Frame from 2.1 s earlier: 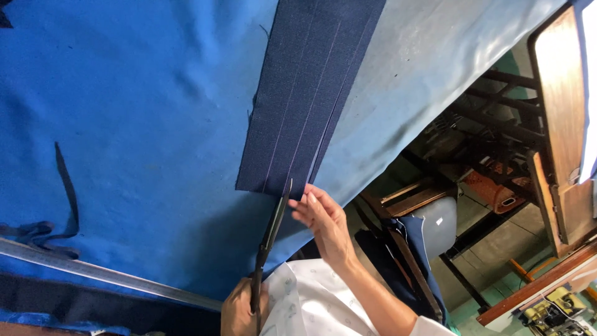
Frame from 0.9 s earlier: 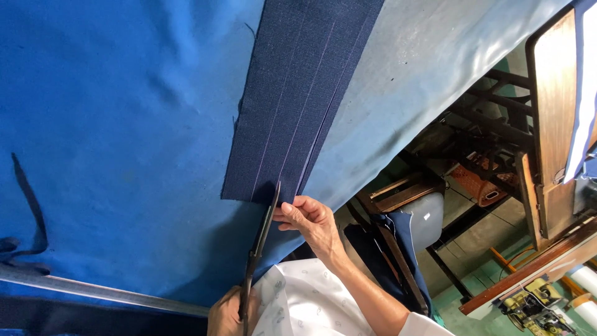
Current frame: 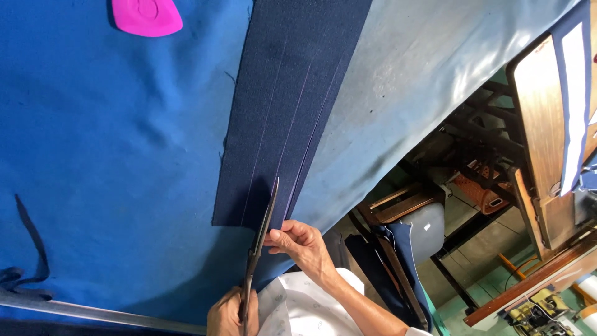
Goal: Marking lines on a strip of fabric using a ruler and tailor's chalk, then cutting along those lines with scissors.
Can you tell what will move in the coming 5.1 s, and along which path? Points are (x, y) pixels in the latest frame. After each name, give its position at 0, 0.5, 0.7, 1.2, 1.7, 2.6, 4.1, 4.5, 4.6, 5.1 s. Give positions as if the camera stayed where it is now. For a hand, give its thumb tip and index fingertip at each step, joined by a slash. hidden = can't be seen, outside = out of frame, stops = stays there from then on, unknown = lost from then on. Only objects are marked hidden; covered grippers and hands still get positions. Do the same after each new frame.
large tailor's scissors: (254, 255) (255, 248) (256, 249) (259, 239) (263, 227) (270, 208) (274, 191) (239, 290) (232, 294) (234, 271)
wide navy fabric piece: (283, 112) (287, 97) (288, 97) (290, 86) (294, 82) (296, 68) (297, 62) (302, 74) (302, 74) (296, 104)
left hand: (252, 289)/(250, 309) (256, 281)/(254, 294) (256, 282)/(253, 298) (258, 268)/(258, 287) (261, 259)/(258, 281) (271, 242)/(268, 247) (271, 225)/(272, 247) (225, 313)/(228, 311) (225, 314)/(228, 312) (232, 311)/(231, 312)
right hand: (273, 234)/(270, 235) (271, 233)/(265, 237) (270, 233)/(264, 238) (271, 232)/(265, 240) (272, 231)/(266, 240) (275, 231)/(266, 240) (275, 229)/(273, 243) (264, 244)/(276, 265) (264, 246)/(264, 264) (271, 226)/(264, 217)

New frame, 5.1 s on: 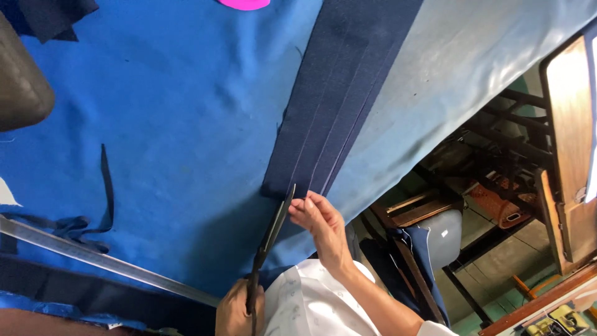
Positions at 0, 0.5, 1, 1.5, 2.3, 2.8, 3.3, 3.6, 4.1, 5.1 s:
large tailor's scissors: (262, 252) (267, 251) (266, 252) (268, 247) (268, 240) (272, 229) (275, 220) (276, 217) (278, 213) (276, 223)
wide navy fabric piece: (336, 93) (336, 96) (334, 99) (337, 96) (335, 90) (334, 83) (333, 77) (336, 74) (338, 66) (351, 53)
left hand: (260, 289)/(258, 291) (264, 285)/(264, 288) (263, 284)/(264, 293) (265, 284)/(263, 290) (266, 273)/(264, 285) (270, 259)/(268, 278) (273, 249)/(274, 266) (279, 248)/(276, 259) (279, 242)/(279, 258) (279, 256)/(274, 270)
right hand: (309, 202)/(302, 195) (298, 204)/(295, 205) (298, 205)/(297, 203) (296, 207)/(295, 204) (294, 210)/(293, 210) (293, 210)/(292, 211) (293, 211)/(290, 210) (292, 210)/(288, 210) (294, 208)/(285, 210) (309, 173)/(313, 172)

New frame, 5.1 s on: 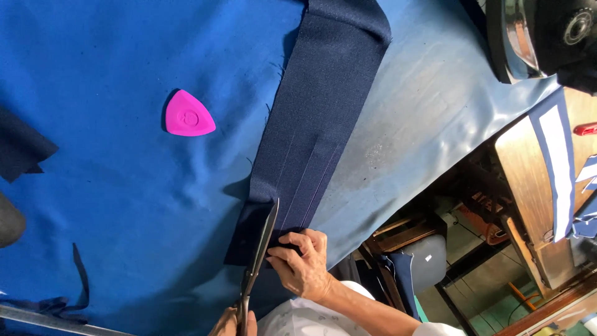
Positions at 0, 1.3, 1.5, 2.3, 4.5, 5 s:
large tailor's scissors: (250, 274) (253, 263) (254, 262) (258, 248) (337, 240) (407, 184)
left hand: (251, 310)/(247, 324) (250, 291)/(250, 312) (253, 288)/(252, 302) (261, 279)/(258, 288) (348, 268)/(349, 275) (443, 211)/(446, 208)
right hand: (268, 251)/(271, 252) (276, 245)/(272, 250) (275, 245)/(271, 248) (276, 243)/(270, 247) (387, 146)/(383, 147) (374, 115)/(361, 129)

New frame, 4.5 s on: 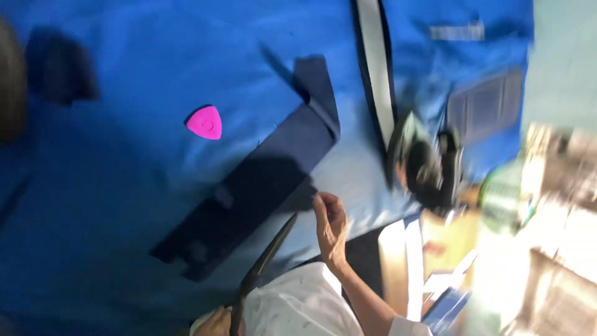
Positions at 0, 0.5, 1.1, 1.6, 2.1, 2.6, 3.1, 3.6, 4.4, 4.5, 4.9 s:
large tailor's scissors: (248, 282) (314, 251) (321, 215) (313, 209) (305, 203) (278, 234) outside (46, 334) (18, 327) (17, 327) (81, 269)
wide navy fabric piece: (266, 177) (266, 177) (264, 180) (263, 179) (265, 175) (300, 139) stops
navy fabric edge strip: hidden hidden hidden hidden hidden (205, 210) (133, 197) outside stops
thin navy fabric scrap: hidden hidden hidden hidden hidden (240, 235) (240, 235) (247, 236) (90, 216) (43, 220) (43, 220)
bunch of narrow navy fabric strips: hidden hidden hidden hidden hidden (224, 229) (224, 229) (224, 229) (224, 229) (232, 228) (265, 204)
left hand: (248, 310)/(246, 320) (338, 273)/(340, 274) (356, 229)/(358, 230) (347, 222)/(359, 236) (341, 217)/(355, 233) (312, 258)/(318, 267) outside (112, 335)/outside (78, 329)/outside (78, 328)/outside (114, 279)/(109, 301)
right hand: (318, 201)/(315, 203) (317, 180)/(305, 188) (310, 172)/(322, 184) (309, 171)/(322, 184) (309, 171)/(320, 185) (299, 181)/(310, 191) (97, 214)/(96, 199) (251, 235)/(260, 226) (134, 285)/(155, 257) (170, 266)/(195, 237) (258, 225)/(258, 219)

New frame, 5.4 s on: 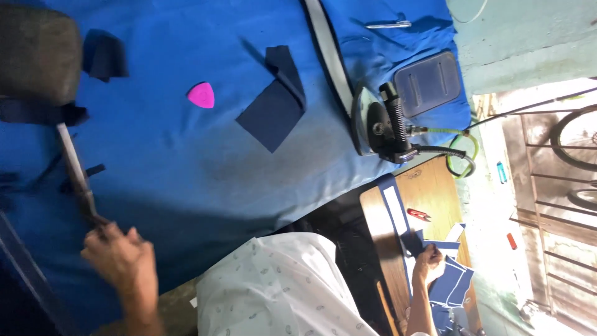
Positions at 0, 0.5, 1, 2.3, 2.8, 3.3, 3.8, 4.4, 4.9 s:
large tailor's scissors: (84, 194) (88, 192) (67, 198) (218, 241) (225, 257) (249, 210) (228, 244) (216, 238) (215, 229)
wide navy fabric piece: (275, 107) (248, 130) (225, 171) (221, 173) stops
left hand: (137, 229)/(122, 229) (251, 196)/(247, 176) (128, 233)/(116, 222) (237, 278)/(238, 288) (239, 298)/(234, 304) (260, 250)/(259, 253) (247, 280)/(248, 286) (238, 275)/(238, 285) (236, 267)/(238, 277)
right hand: (433, 245)/(435, 248) (358, 205)/(363, 201) (253, 147)/(287, 122) (237, 197)/(232, 201) (252, 192)/(249, 200) (271, 163)/(264, 170) (233, 192)/(232, 201) (229, 200)/(231, 205) (227, 199)/(230, 206)

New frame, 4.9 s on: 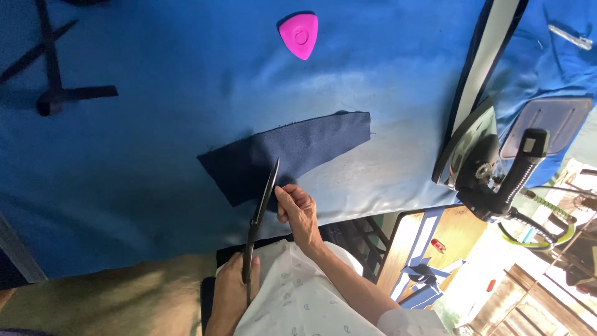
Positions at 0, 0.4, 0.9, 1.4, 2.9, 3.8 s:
large tailor's scissors: (255, 224) (260, 212) (260, 207) (233, 247) (244, 214) (224, 229)
wide navy fabric piece: (280, 154) (282, 155) (251, 163) stops
left hand: (256, 259)/(255, 269) (264, 248)/(259, 261) (262, 243)/(253, 266) (236, 284)/(235, 286) (246, 248)/(243, 264) (227, 268)/(227, 272)
right hand: (279, 190)/(279, 199) (278, 190)/(279, 197) (304, 186)/(299, 196) (258, 204)/(254, 210) (257, 196)/(263, 214) (245, 194)/(262, 221)

